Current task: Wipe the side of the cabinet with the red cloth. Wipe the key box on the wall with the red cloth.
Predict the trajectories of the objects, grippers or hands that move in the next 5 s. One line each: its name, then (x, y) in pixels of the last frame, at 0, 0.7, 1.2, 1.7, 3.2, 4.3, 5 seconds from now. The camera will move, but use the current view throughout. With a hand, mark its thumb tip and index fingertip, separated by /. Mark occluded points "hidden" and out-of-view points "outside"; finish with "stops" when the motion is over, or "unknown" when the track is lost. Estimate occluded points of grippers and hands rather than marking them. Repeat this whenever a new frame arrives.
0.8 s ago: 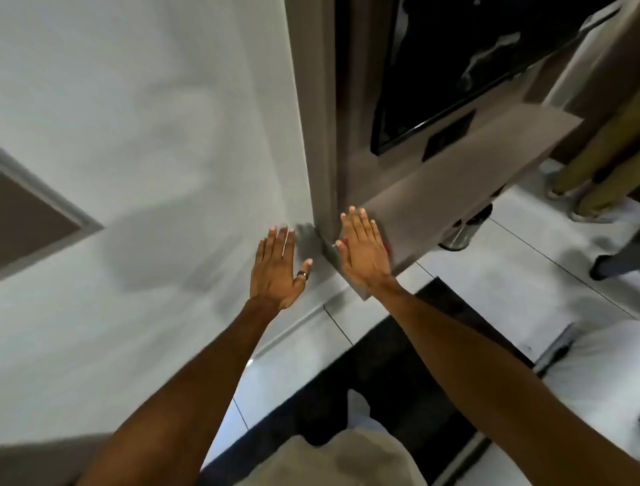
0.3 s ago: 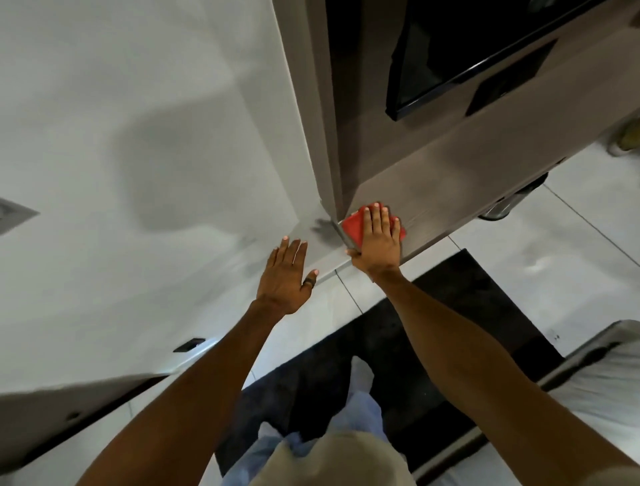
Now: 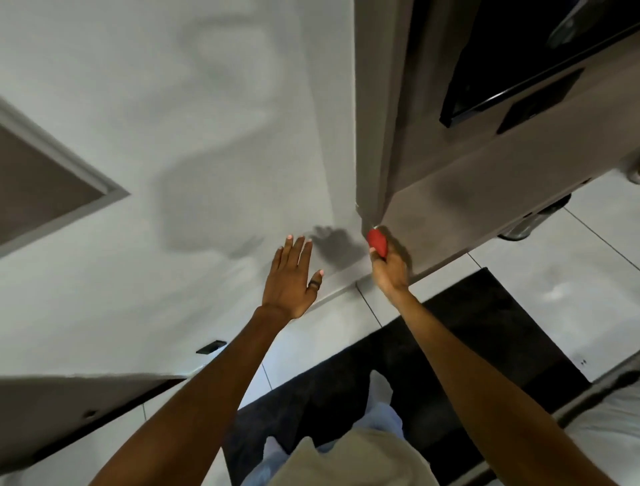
red cloth: (378, 243) outside outside outside outside outside outside
left hand: (320, 269)/(306, 239) outside outside outside outside outside outside
right hand: (373, 251)/(379, 247) outside outside outside outside outside outside

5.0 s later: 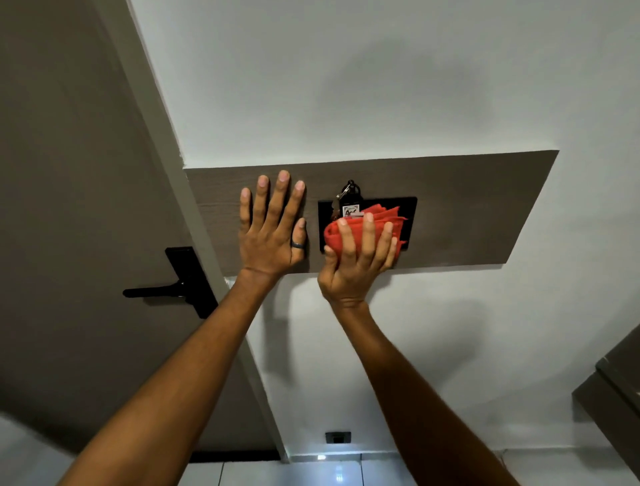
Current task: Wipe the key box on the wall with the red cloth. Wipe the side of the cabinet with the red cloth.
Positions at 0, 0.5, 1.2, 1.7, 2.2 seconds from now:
red cloth: (364, 231) (408, 221) (430, 197) (528, 268) outside
left hand: (297, 215)/(290, 179) (297, 216)/(292, 180) (298, 215)/(290, 178) (368, 329)/(345, 305) (608, 378)/(584, 345)
right hand: (335, 238)/(347, 213) (383, 229)/(395, 204) (394, 209)/(402, 178) (523, 266)/(529, 242) outside

